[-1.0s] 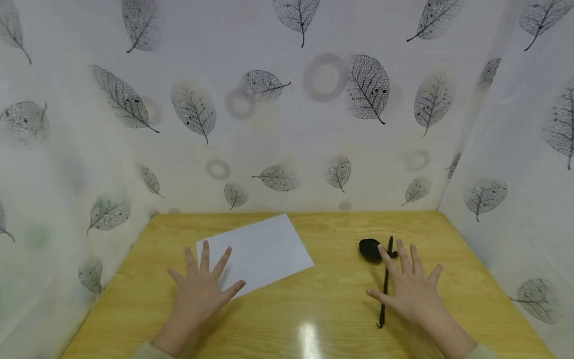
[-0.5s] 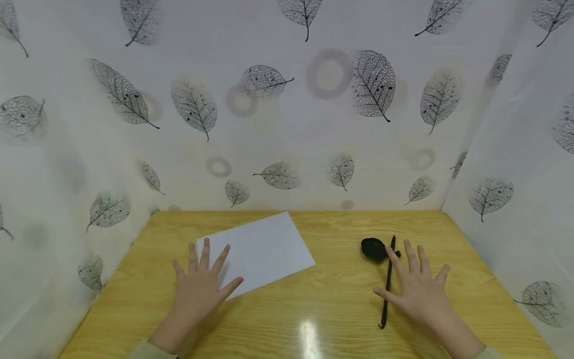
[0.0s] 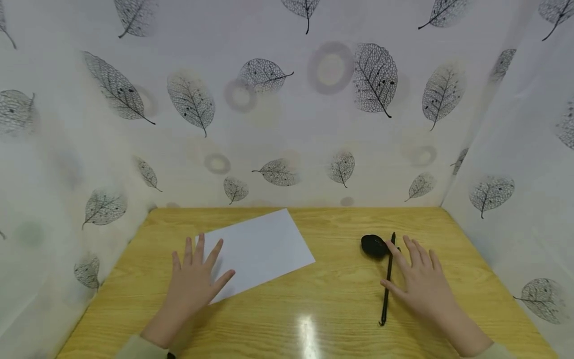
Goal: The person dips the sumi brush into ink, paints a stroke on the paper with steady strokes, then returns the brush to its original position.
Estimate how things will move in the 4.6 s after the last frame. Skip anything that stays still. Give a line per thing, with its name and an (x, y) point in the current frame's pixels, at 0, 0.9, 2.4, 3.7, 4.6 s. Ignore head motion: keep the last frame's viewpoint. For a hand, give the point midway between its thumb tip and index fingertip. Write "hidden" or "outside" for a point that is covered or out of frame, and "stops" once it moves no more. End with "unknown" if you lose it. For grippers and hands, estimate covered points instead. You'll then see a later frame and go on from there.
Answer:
white sheet of paper: (255, 251) (255, 251) (261, 258) (284, 265) (297, 269)
dark sumi brush: (388, 277) (388, 277) (388, 277) (391, 264) (408, 246)
left hand: (227, 256) (224, 256) (229, 270) (247, 272) (262, 274)
right hand: (383, 261) (382, 276) (385, 281) (392, 265) (406, 242)

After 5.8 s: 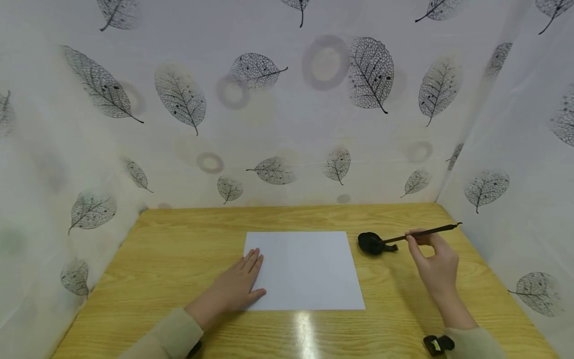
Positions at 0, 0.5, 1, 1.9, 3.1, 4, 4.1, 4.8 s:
dark sumi brush: (414, 235) (417, 234) (424, 234) (435, 232) (431, 231) (433, 233) (437, 233) (419, 226)
right hand: (410, 236) (415, 234) (426, 232) (434, 229) (431, 229) (434, 230) (436, 231) (414, 224)

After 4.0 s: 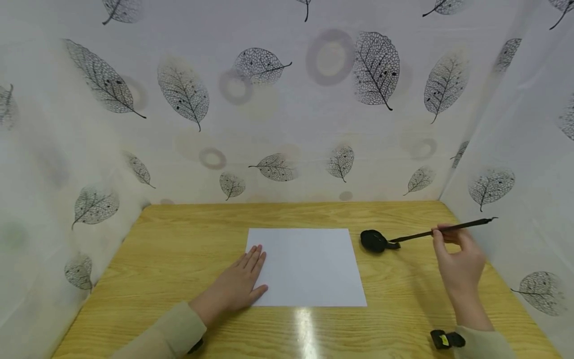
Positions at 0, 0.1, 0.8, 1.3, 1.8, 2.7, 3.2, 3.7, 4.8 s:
dark sumi brush: (437, 231) (441, 232) (423, 224) (393, 221) (373, 217) (339, 223) (325, 228) (314, 230) (306, 233)
right hand: (438, 229) (440, 229) (418, 223) (391, 220) (372, 217) (337, 222) (324, 226) (312, 230) (305, 231)

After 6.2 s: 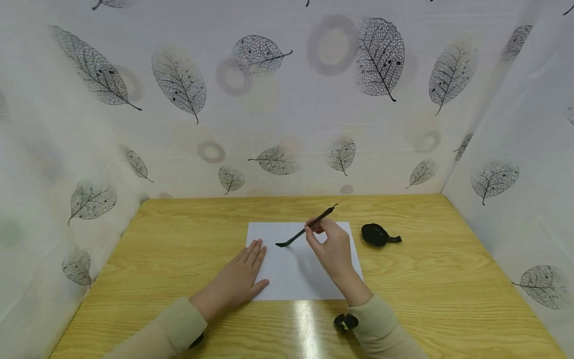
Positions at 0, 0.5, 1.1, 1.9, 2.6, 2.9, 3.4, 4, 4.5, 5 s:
dark sumi brush: (308, 227) (312, 225) (323, 224) (349, 224) (364, 226) (366, 228) (366, 227) (368, 227) (369, 226) (374, 221)
right hand: (307, 226) (310, 225) (322, 223) (347, 222) (362, 225) (364, 227) (364, 228) (366, 227) (366, 225) (373, 220)

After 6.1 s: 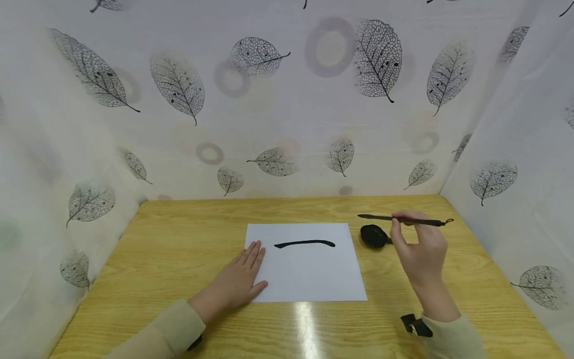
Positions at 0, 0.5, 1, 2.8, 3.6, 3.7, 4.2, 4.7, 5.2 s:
dark sumi brush: (402, 218) (406, 229) (402, 243) (388, 267) stops
right hand: (397, 217) (404, 226) (402, 239) (386, 271) (385, 275) stops

